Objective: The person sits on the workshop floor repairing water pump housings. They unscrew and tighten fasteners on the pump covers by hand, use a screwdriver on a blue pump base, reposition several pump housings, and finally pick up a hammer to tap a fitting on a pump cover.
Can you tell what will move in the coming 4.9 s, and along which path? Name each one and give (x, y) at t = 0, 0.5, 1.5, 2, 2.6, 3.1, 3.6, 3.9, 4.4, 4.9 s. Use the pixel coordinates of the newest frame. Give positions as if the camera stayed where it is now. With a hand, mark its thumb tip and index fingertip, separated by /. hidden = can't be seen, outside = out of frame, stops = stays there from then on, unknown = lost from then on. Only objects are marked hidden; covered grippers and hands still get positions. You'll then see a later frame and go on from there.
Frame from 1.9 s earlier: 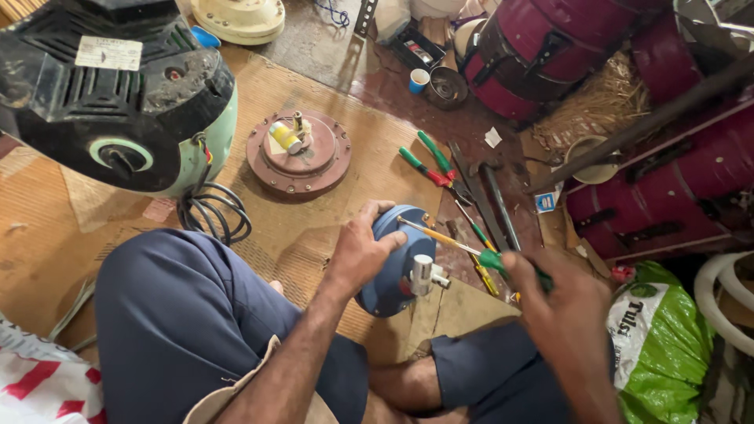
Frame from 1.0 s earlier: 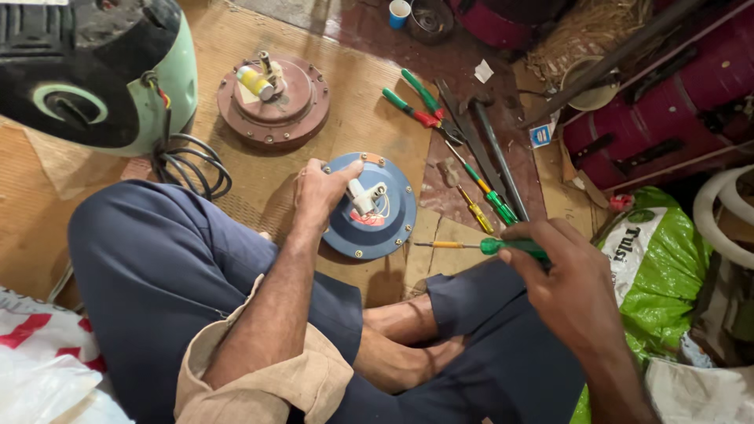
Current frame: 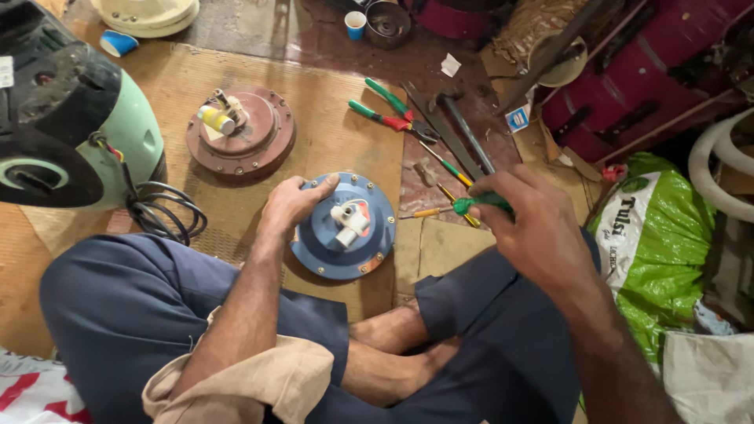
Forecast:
blue round pump housing: (343, 226) (349, 230) (355, 232) (359, 233) (362, 231) (363, 232) (365, 234) (369, 236) (377, 233) (378, 234)
green-handled screwdriver with orange shaft sleeve: (456, 207) (432, 195) (431, 207) (461, 217) (462, 218) (458, 219) (456, 207) (435, 181) (405, 182) (407, 187)
left hand: (333, 183)/(310, 192) (334, 180)/(324, 193) (343, 177)/(327, 194) (350, 176)/(334, 191) (352, 174)/(334, 190) (352, 177)/(333, 192) (358, 186)/(338, 194) (368, 224)/(351, 195) (384, 213)/(362, 190) (385, 213)/(363, 193)
right hand: (473, 210)/(479, 191) (449, 199)/(450, 179) (449, 218)/(449, 201) (475, 215)/(467, 205) (481, 220)/(464, 199) (481, 225)/(459, 204) (468, 203)/(460, 194) (460, 195)/(451, 169) (426, 203)/(414, 171) (461, 212)/(416, 179)

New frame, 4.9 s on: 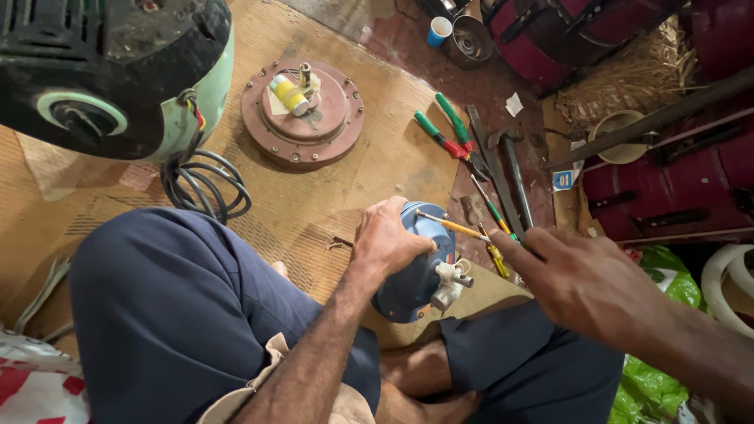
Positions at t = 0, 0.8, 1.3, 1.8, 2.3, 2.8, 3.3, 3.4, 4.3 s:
blue round pump housing: (416, 264) (422, 263) (422, 263) (411, 257) (406, 259) (371, 246) (363, 245) (365, 246) (543, 97)
green-handled screwdriver with orange shaft sleeve: (485, 239) (507, 240) (494, 239) (477, 309) (519, 288) (446, 246) stops
left hand: (431, 245)/(409, 215) (432, 238)/(410, 215) (434, 235)/(411, 216) (410, 227)/(396, 214) (405, 222)/(380, 211) (359, 218)/(341, 201) (357, 216)/(335, 213) (361, 213)/(336, 212) (386, 204)/(374, 191)
right hand: (531, 280)/(494, 232) (511, 234)/(496, 224) (510, 242)/(503, 242) (493, 347)/(491, 313) (511, 301)/(522, 279) (458, 249)/(460, 238) (394, 262)/(388, 268) (393, 264)/(388, 269) (599, 112)/(588, 107)

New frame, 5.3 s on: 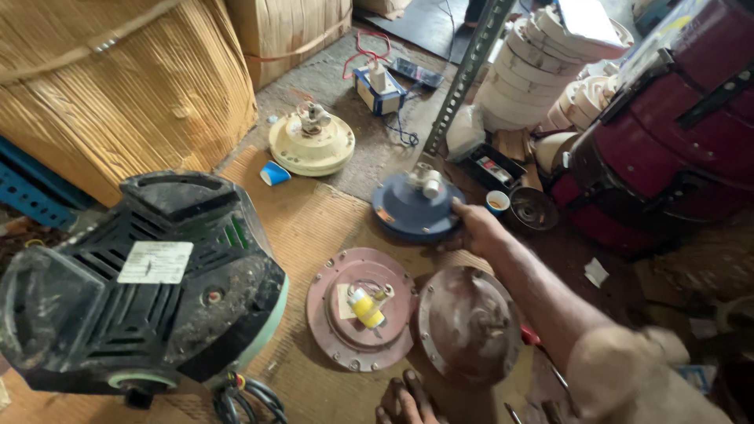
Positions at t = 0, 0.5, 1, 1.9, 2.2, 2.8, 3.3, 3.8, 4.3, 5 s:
dusty pink-brown pump housing with bare shaft: (469, 324) (466, 327) (482, 399) outside outside outside outside outside stops
left hand: (433, 382)/(405, 353) outside/(435, 406) (423, 356)/(412, 343) (422, 388)/(420, 370) outside/(489, 404) outside/(496, 410) (455, 422)/outside (446, 420)/outside outside outside
right hand: (448, 192)/(433, 208) (483, 322)/(489, 303) (502, 373)/(498, 358) outside outside outside outside outside outside outside

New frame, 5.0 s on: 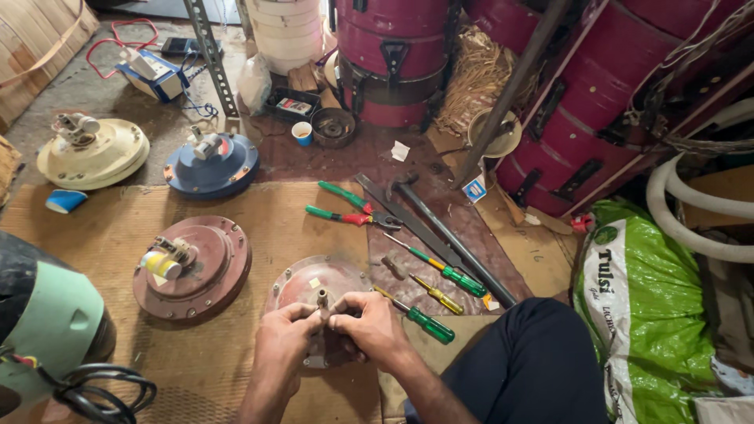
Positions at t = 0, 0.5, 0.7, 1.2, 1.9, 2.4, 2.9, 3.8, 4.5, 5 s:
left hand: (324, 316)/(327, 317) (316, 316)/(314, 319) (316, 316)/(312, 317) (323, 316)/(324, 321) (327, 312)/(325, 317) (329, 307)/(326, 315) (330, 308)/(328, 316) (309, 320)/(305, 319) (306, 316)/(304, 335) (293, 312)/(298, 315)
right hand: (333, 320)/(332, 322) (333, 316)/(335, 312) (332, 315)/(336, 309) (344, 309)/(349, 307) (350, 322)/(351, 310) (347, 322)/(345, 315) (346, 320)/(347, 314) (360, 302)/(362, 304) (361, 298)/(363, 307) (358, 299)/(358, 310)

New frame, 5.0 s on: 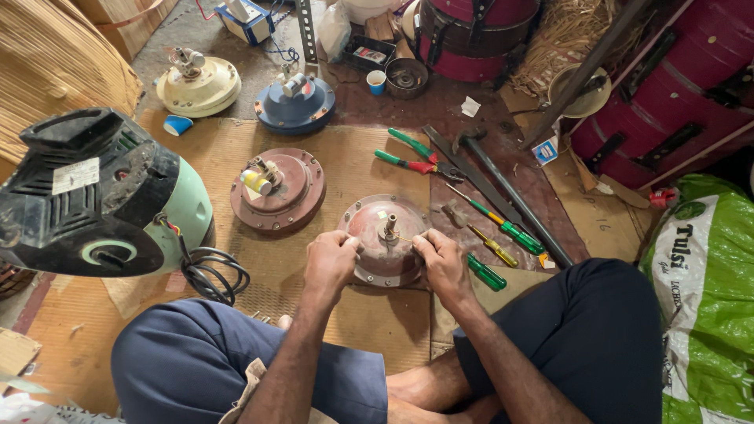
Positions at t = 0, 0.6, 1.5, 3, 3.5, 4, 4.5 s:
left hand: (357, 243)/(360, 247) (384, 241)/(376, 242) (373, 243)/(367, 244) (389, 224)/(394, 209) (390, 225)/(394, 212) (391, 234)/(396, 206) (369, 230)/(369, 214)
right hand: (417, 238)/(416, 249) (418, 238)/(414, 248) (419, 235)/(418, 245) (403, 238)/(406, 231) (408, 232)/(410, 233) (414, 228)/(406, 236) (417, 241)/(413, 233)

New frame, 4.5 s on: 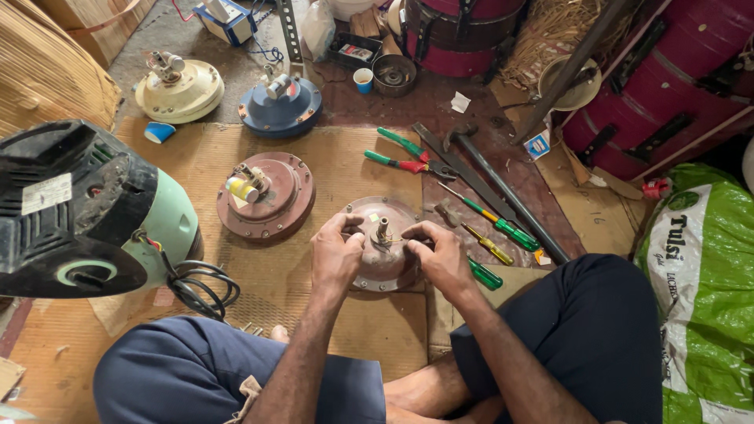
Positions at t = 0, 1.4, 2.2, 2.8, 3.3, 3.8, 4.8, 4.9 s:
left hand: (361, 233)/(361, 217) (388, 245)/(386, 251) (389, 247)/(398, 234) (396, 243)/(394, 234) stops
right hand: (410, 243)/(406, 234) (404, 258)/(406, 249) (409, 241)/(411, 239) (412, 246)/(411, 231) (409, 242)/(411, 236) (406, 245)/(408, 230) (405, 237)/(407, 239) (405, 235)/(408, 239)

